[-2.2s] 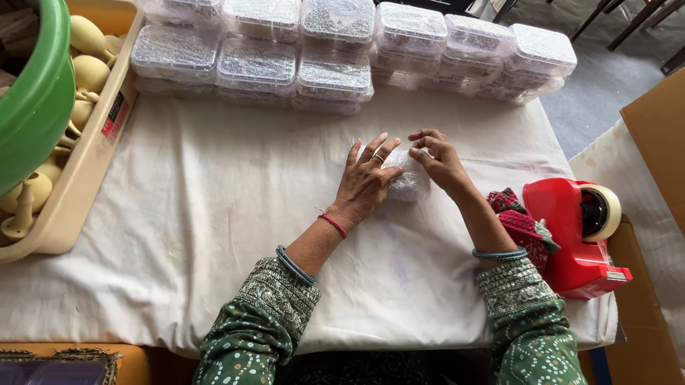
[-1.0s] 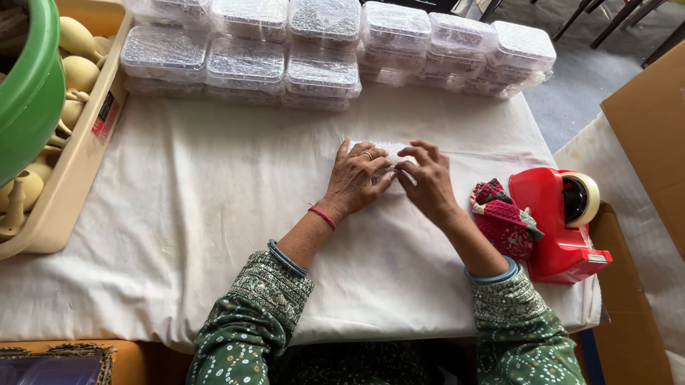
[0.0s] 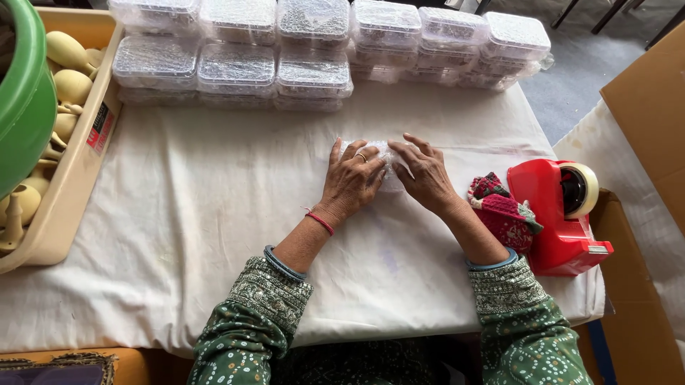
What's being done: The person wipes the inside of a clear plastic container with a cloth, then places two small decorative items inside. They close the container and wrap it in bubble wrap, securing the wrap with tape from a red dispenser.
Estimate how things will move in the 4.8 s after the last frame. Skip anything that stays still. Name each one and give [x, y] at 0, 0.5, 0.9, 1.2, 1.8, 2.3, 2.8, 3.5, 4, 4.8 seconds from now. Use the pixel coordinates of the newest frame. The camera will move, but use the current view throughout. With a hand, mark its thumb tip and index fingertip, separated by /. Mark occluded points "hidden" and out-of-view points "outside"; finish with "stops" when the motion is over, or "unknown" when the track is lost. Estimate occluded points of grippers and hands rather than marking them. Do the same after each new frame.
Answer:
strip of clear tape: hidden hidden hidden hidden hidden hidden hidden [607, 268] [609, 276] [396, 155]
left hand: [384, 173]/[384, 161] [368, 159]/[367, 147] [389, 182]/[393, 165] [391, 190]/[391, 168] [391, 196]/[391, 169] [388, 194]/[391, 169] [384, 193]/[388, 168] [384, 194]/[387, 171] [386, 195]/[390, 169] [388, 199]/[391, 169]
right hand: [393, 166]/[390, 145] [394, 168]/[389, 152] [395, 169]/[391, 153] [395, 169]/[390, 153] [402, 168]/[401, 148] [628, 227]/[628, 221] [598, 237]/[593, 238] [616, 274]/[613, 273] [608, 285]/[609, 287] [395, 145]/[399, 151]

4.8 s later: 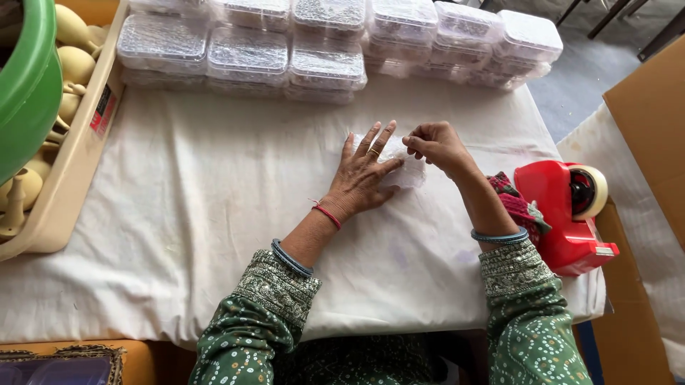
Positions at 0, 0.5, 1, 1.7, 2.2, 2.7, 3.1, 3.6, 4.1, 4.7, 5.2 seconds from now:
strip of clear tape: hidden hidden hidden hidden hidden hidden hidden hidden hidden [606, 261] [600, 276]
left hand: [397, 191]/[400, 161] [396, 191]/[402, 161] [398, 190]/[399, 160] [396, 189]/[400, 159] [399, 179]/[399, 155] [385, 161]/[386, 151] [384, 165]/[382, 163] [380, 164]/[380, 159] stops
right hand: [405, 137]/[408, 143] [397, 141]/[401, 144] [392, 146]/[401, 141] [395, 148]/[409, 126] [423, 158]/[425, 144] [418, 165]/[418, 153] [482, 198]/[486, 185] [618, 235]/[615, 230] [603, 235]/[600, 237] [612, 261]/[617, 256] [598, 276]/[601, 274]

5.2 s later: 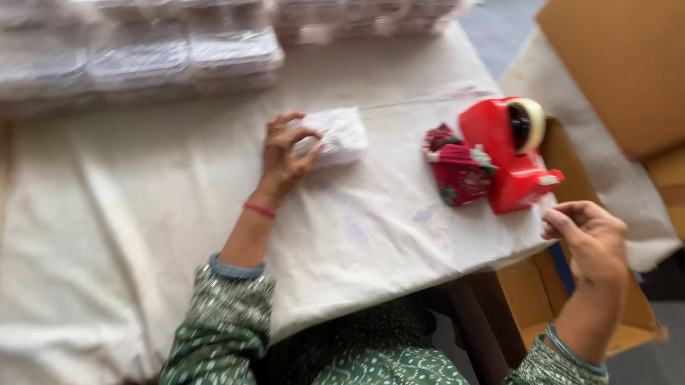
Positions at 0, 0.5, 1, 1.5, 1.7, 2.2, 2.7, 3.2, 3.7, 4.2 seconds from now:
bubble-wrapped clear plastic container: [331, 137] [328, 140] [329, 140] [330, 140] [329, 140] [328, 139] [329, 137] [332, 108] [334, 129] [338, 128]
strip of clear tape: [546, 207] [351, 141] [339, 137] [338, 140] [333, 140] hidden hidden hidden hidden hidden
left hand: [320, 146]/[317, 140] [323, 147]/[320, 142] [326, 149]/[321, 142] [326, 149]/[321, 142] [325, 148]/[321, 141] [322, 147]/[319, 139] [291, 118]/[287, 129] [291, 110]/[278, 101] [299, 124]/[287, 118] [306, 128]/[299, 119]
right hand: [544, 208]/[547, 206] [355, 135]/[356, 134] [336, 131]/[338, 130] [337, 135]/[341, 132] [334, 138]/[338, 130] [348, 120]/[363, 110] [360, 121]/[365, 123] [365, 120]/[369, 95] [366, 120]/[370, 115] [367, 122]/[364, 120]

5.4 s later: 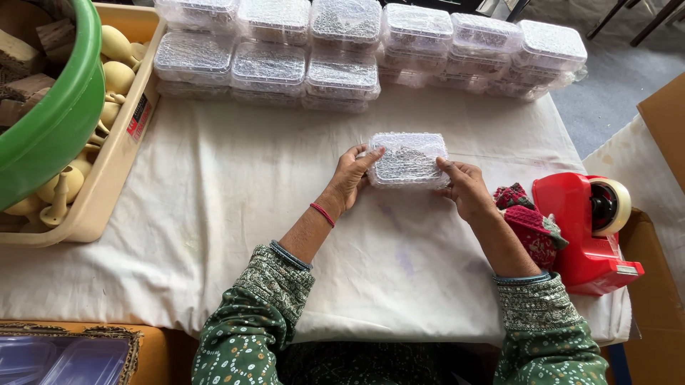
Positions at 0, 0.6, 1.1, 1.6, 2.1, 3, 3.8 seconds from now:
bubble-wrapped clear plastic container: [408, 160] [406, 160] [426, 126] [420, 99] [410, 93] [405, 90] [405, 88]
left hand: [382, 150]/[367, 148] [382, 153]/[367, 138] [368, 138]/[371, 140] [382, 149]/[389, 149] [385, 151]/[392, 154] stops
right hand: [441, 159]/[432, 168] [438, 159]/[433, 171] [457, 129]/[451, 140] [447, 98]/[445, 111] [435, 91]/[435, 103] [413, 115]/[410, 91] [415, 129]/[419, 102]

